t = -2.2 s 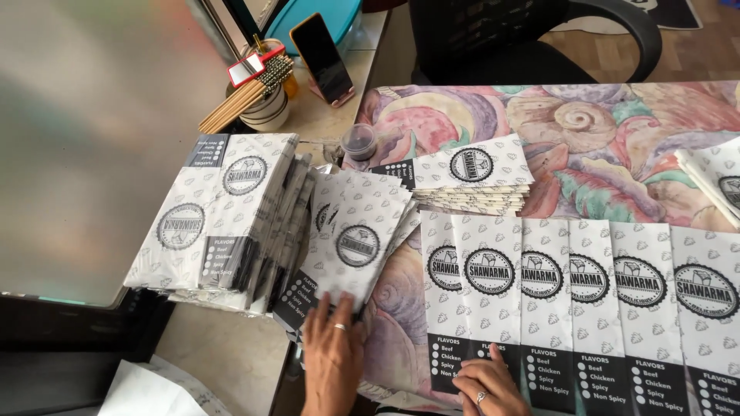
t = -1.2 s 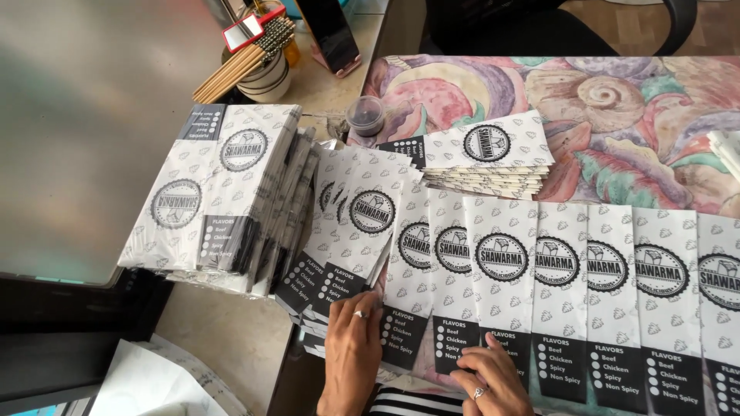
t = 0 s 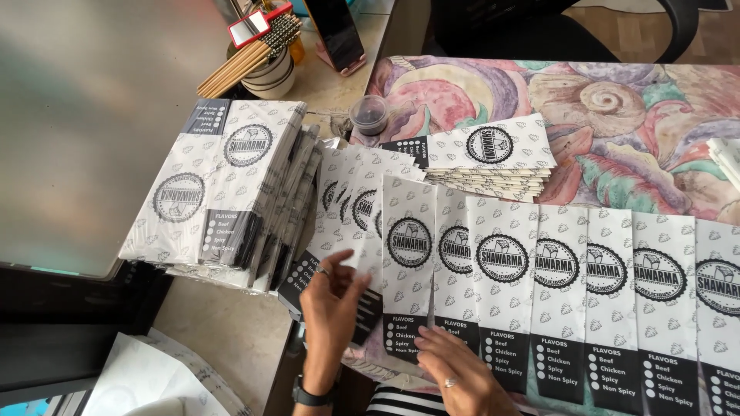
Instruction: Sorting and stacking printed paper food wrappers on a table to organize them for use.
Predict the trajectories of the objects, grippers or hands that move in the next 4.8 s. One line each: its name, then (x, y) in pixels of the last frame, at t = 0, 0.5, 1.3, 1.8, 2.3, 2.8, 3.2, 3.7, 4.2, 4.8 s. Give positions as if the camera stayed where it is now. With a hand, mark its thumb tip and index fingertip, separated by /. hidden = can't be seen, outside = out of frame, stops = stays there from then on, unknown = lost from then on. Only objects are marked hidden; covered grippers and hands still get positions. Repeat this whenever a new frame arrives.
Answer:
printed shawarma wrapper 1: (407, 263) (182, 167) (408, 263) (423, 268) (420, 270) (422, 272) (425, 264) (417, 260) stops
left hand: (364, 277)/(350, 256) (124, 154)/(104, 171) (397, 340)/(400, 323) (394, 352)/(406, 329) (398, 371)/(399, 359) (392, 355)/(399, 350) (396, 354)/(410, 343) (498, 382)/(488, 348) (705, 409)/(708, 415) outside/(714, 409)
right hand: (430, 364)/(420, 356) (398, 391)/(407, 358) (420, 378)/(424, 346) (458, 377)/(455, 368) (408, 375)/(413, 366) (420, 365)/(419, 362) (440, 356)/(429, 354) outside outside outside

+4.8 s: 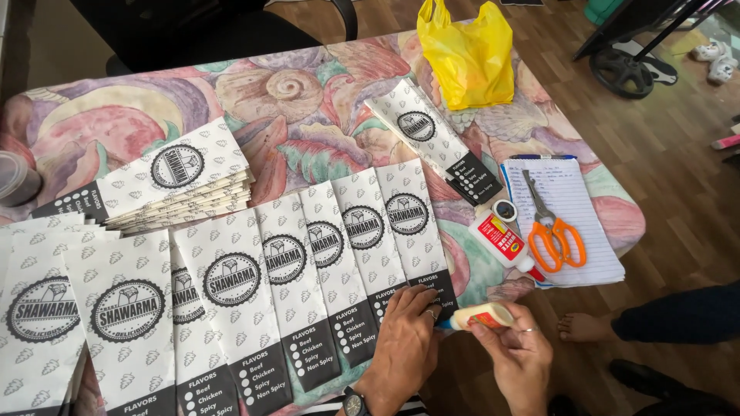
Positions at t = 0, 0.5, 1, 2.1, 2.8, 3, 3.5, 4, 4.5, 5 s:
small cream glue bottle with blue nozzle: (480, 317) (487, 315) (514, 315) (515, 317) (430, 337) (463, 328) (447, 332) (473, 327) (409, 344) (423, 341)
left hand: (439, 327)/(440, 309) (441, 329)/(438, 308) (448, 332)/(439, 310) (417, 307)/(429, 304) (404, 351)/(400, 325) (399, 341)/(400, 323) (382, 337)/(400, 321) (377, 334)/(395, 319) (366, 372)/(360, 343) (361, 358)/(361, 346)
right hand: (478, 325)/(493, 304) (483, 322)/(501, 305) (511, 323)/(532, 307) (516, 325)/(532, 310) (428, 345)/(439, 326) (460, 336)/(476, 317) (445, 340)/(461, 319) (477, 335)/(493, 313) (410, 352)/(420, 331) (423, 349)/(435, 329)

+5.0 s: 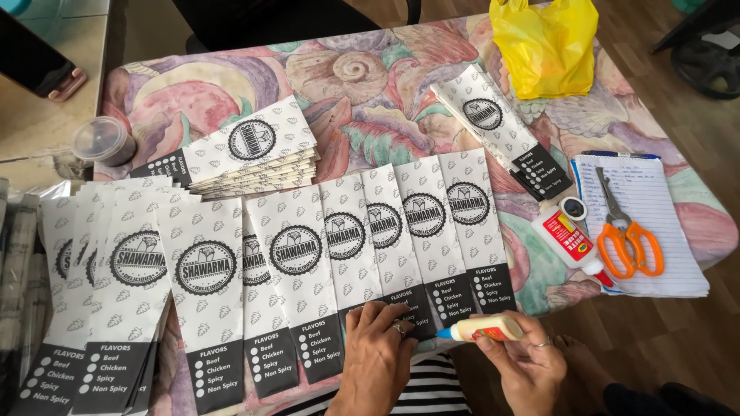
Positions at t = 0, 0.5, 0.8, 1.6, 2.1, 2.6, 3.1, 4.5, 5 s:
small cream glue bottle with blue nozzle: (484, 329) (477, 329) (507, 331) (504, 331) (432, 346) (415, 351) (403, 354) (341, 380) (370, 370)
left hand: (413, 339)/(413, 327) (395, 331)/(411, 323) (400, 331)/(410, 323) (382, 341)/(385, 338) (377, 356)/(376, 345) (378, 364)/(376, 342) (353, 353)/(375, 342) (327, 396)/(325, 356) (321, 374)/(326, 357)
right hand: (478, 339)/(491, 320) (473, 341)/(488, 321) (512, 341)/(525, 324) (508, 340)/(523, 319) (427, 355)/(436, 334) (409, 361)/(415, 339) (398, 364)/(407, 343) (337, 392)/(344, 369) (364, 385)/(370, 360)

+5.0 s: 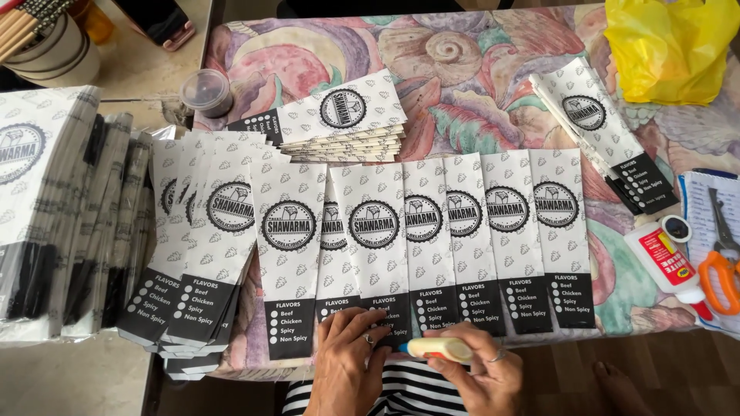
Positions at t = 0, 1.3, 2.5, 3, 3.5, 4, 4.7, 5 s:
small cream glue bottle with blue nozzle: (438, 349) (359, 351) (380, 340) (302, 347) (315, 348) (399, 316) (621, 291) (626, 298)
left hand: (383, 345)/(389, 328) (333, 369)/(343, 335) (278, 347)/(281, 336) (272, 370)/(282, 337) (266, 360)/(286, 338) (272, 357)/(289, 333) (507, 343)/(532, 314) (576, 338)/(587, 317)
right hand: (430, 362)/(439, 339) (354, 365)/(358, 343) (373, 357)/(384, 330) (293, 365)/(299, 340) (304, 368)/(309, 343) (403, 328)/(409, 290) (634, 291)/(652, 285) (611, 330)/(601, 317)

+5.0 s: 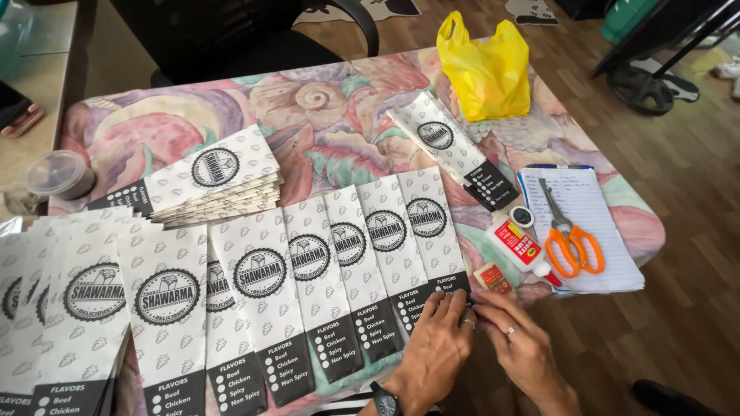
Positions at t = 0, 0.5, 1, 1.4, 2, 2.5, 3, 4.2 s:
left hand: (466, 331)/(471, 310) (460, 337)/(469, 315) (460, 338)/(461, 328) (454, 341)/(460, 326) (442, 333)/(447, 322) (451, 319)/(458, 315) (446, 321)/(455, 309) (406, 347)/(417, 342)
right hand: (487, 316)/(477, 306) (484, 325)/(476, 313) (486, 323)/(480, 312) (487, 325)/(478, 316) (484, 318)/(477, 315) (481, 311)/(481, 301) (482, 308)/(479, 303) (446, 338)/(442, 333)

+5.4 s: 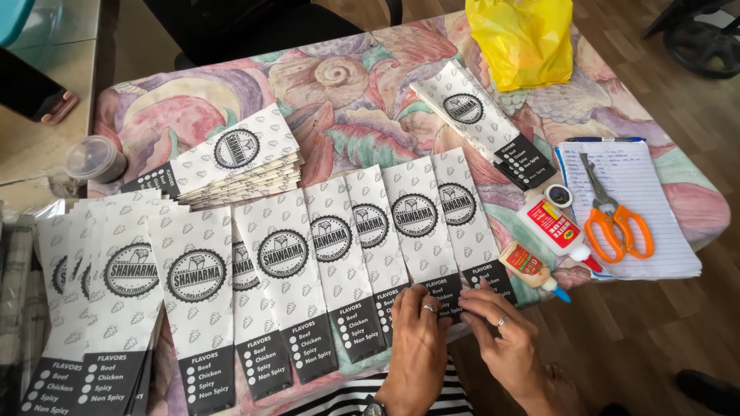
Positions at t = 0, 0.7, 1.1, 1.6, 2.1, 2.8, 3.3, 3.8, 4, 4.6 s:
left hand: (440, 318)/(439, 305) (399, 349)/(397, 332) (402, 346)/(401, 330) (397, 351)/(393, 350) (397, 334)/(392, 341) (398, 333)/(396, 321) (349, 367)/(346, 352) (355, 365)/(355, 360) (351, 357)/(354, 360) (349, 358)/(347, 342)
right hand: (465, 311)/(460, 303) (491, 319)/(459, 294) (429, 342)/(420, 327) (431, 340)/(423, 331) (427, 326)/(425, 330) (428, 322)/(419, 320) (433, 317)/(414, 313) (391, 354)/(384, 348) (391, 349)/(384, 347) (381, 338)/(376, 332)

